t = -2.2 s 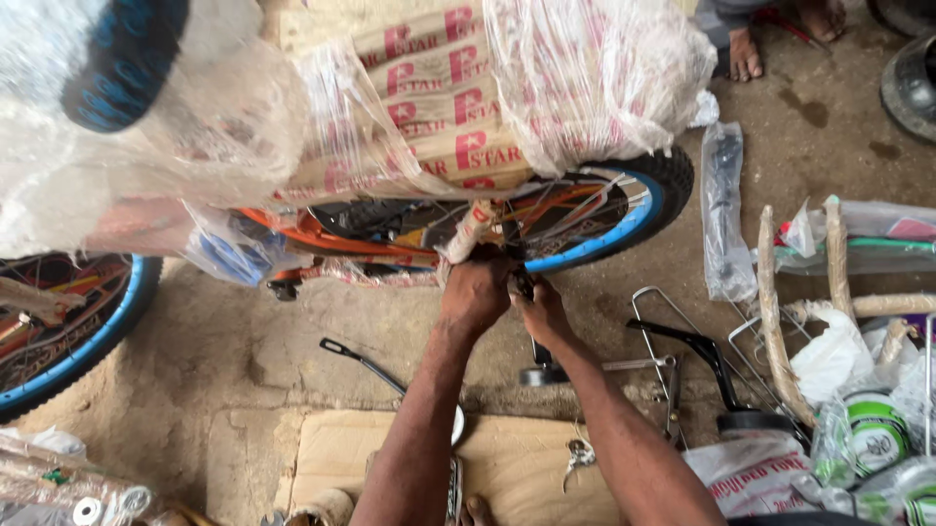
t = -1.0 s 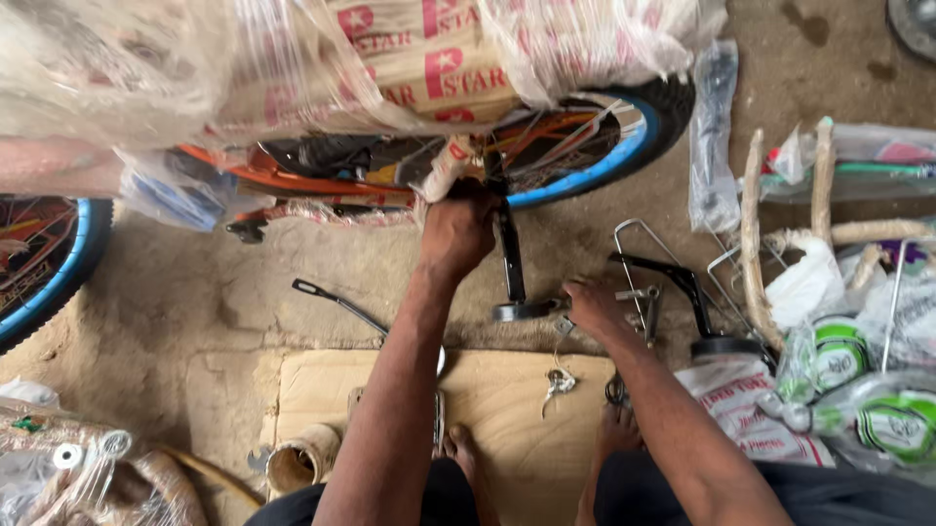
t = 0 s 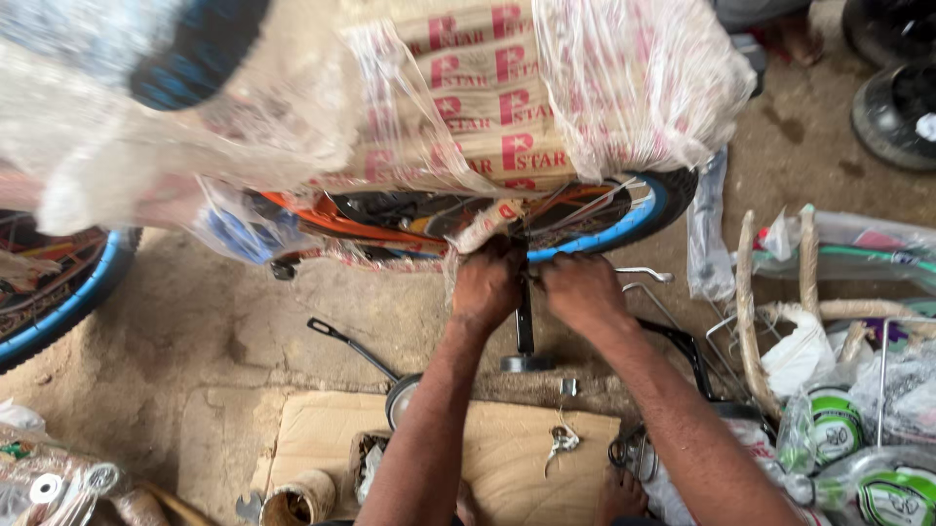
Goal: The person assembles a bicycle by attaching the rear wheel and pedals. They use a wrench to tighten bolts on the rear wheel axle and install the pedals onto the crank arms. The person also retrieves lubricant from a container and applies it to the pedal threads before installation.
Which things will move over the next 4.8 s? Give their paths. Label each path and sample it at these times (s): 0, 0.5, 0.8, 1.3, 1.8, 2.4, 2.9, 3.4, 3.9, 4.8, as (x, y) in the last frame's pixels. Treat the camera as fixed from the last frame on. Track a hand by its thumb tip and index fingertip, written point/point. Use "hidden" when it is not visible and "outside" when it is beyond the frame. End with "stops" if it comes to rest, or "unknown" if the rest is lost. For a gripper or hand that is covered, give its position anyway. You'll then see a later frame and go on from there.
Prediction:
silver offset ring wrench: (600, 272) (603, 273) (561, 296) (600, 271) (603, 288) (589, 274) (585, 277) (566, 290) (559, 282) hidden
left hand: (513, 270)/(526, 247) (520, 274)/(521, 254) (513, 276)/(516, 242) (512, 274)/(510, 241) (513, 276)/(514, 240) (497, 290)/(508, 251) (488, 230)/(470, 216) (465, 281)/(469, 274) (465, 241)/(454, 228) (428, 316)/(417, 307)
right hand: (542, 285)/(544, 281) (552, 285)/(557, 282) (526, 284)/(541, 282) (563, 291)/(560, 284) (538, 288)/(544, 280) (549, 275)/(548, 270) (553, 279)/(553, 273) (545, 311)/(545, 313) (528, 305)/(531, 306) (468, 325)/(461, 339)

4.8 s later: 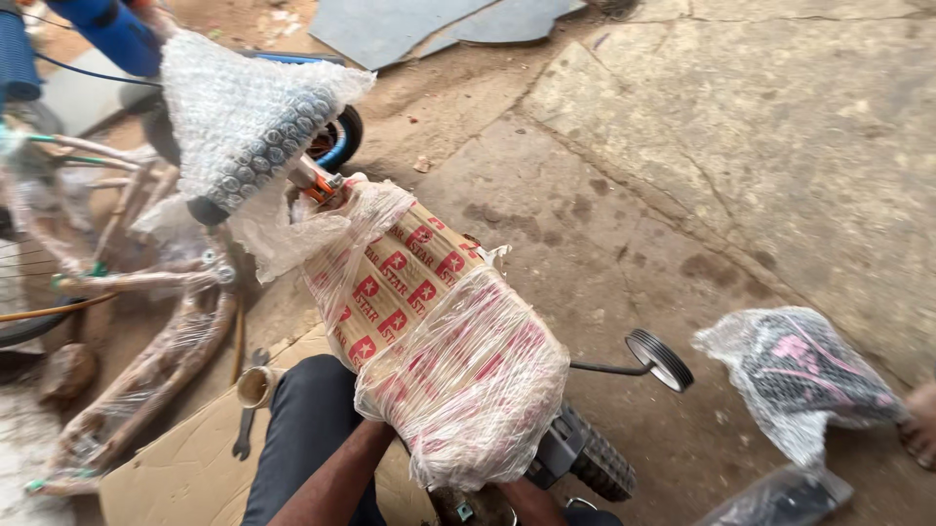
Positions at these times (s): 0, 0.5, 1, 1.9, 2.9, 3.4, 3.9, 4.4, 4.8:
silver offset ring wrench: hidden hidden hidden hidden (577, 472) (576, 471) (566, 489) (565, 494) (564, 499)
left hand: (439, 368)/(440, 354) (433, 370)/(435, 356) (442, 358)/(444, 345) (487, 351)/(495, 338) (529, 378)/(530, 380) (523, 388)/(533, 342) (508, 410)/(519, 381) (491, 429)/(511, 397) (506, 399)/(518, 383)
right hand: (461, 401)/(450, 404) (451, 396)/(438, 400) (462, 404)/(449, 407) (515, 426)/(518, 429) (541, 442)/(548, 438) (580, 485)/(590, 471) (581, 514)/(584, 508) (546, 449)/(572, 437) (537, 469)/(540, 445)

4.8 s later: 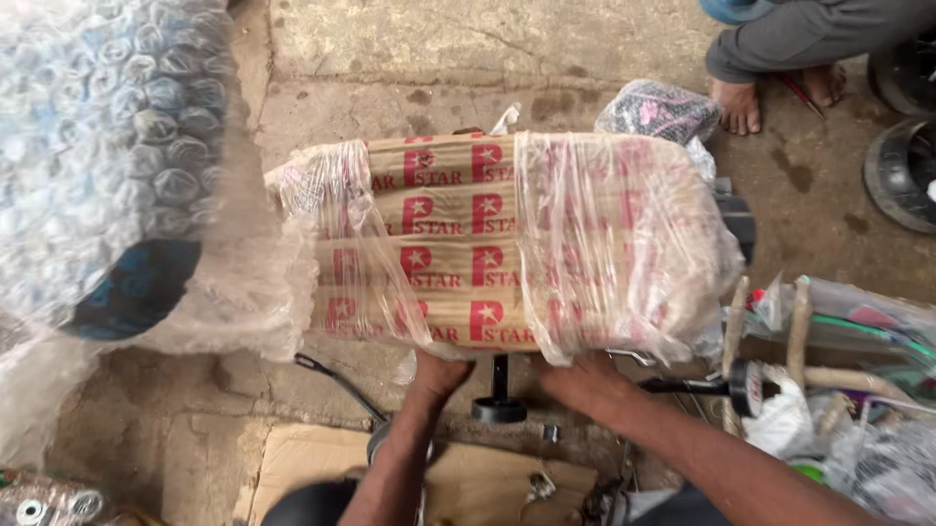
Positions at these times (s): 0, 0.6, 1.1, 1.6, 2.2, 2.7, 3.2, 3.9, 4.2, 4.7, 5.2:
silver offset ring wrench: (588, 355) (582, 349) hidden hidden (554, 347) (559, 345) (556, 352) (552, 363) (556, 352) (560, 348) hidden
left hand: (481, 333)/(478, 313) (478, 326)/(462, 298) (523, 364)/(507, 351) (516, 369)/(509, 365) (513, 348)/(510, 348) (521, 348)/(514, 350) (517, 354)/(511, 350) (510, 350)/(509, 344) (515, 349)/(507, 349) (515, 351)/(508, 348) (510, 364)/(507, 359)
right hand: (553, 356)/(539, 337) (618, 361)/(598, 344) (618, 387)/(635, 390) (594, 378)/(605, 371) (545, 363)/(549, 356) (545, 356)/(549, 341) (591, 383)/(592, 368) (530, 376)/(541, 369) (547, 362)/(553, 351) (578, 355)/(565, 337) (588, 371)/(582, 356)

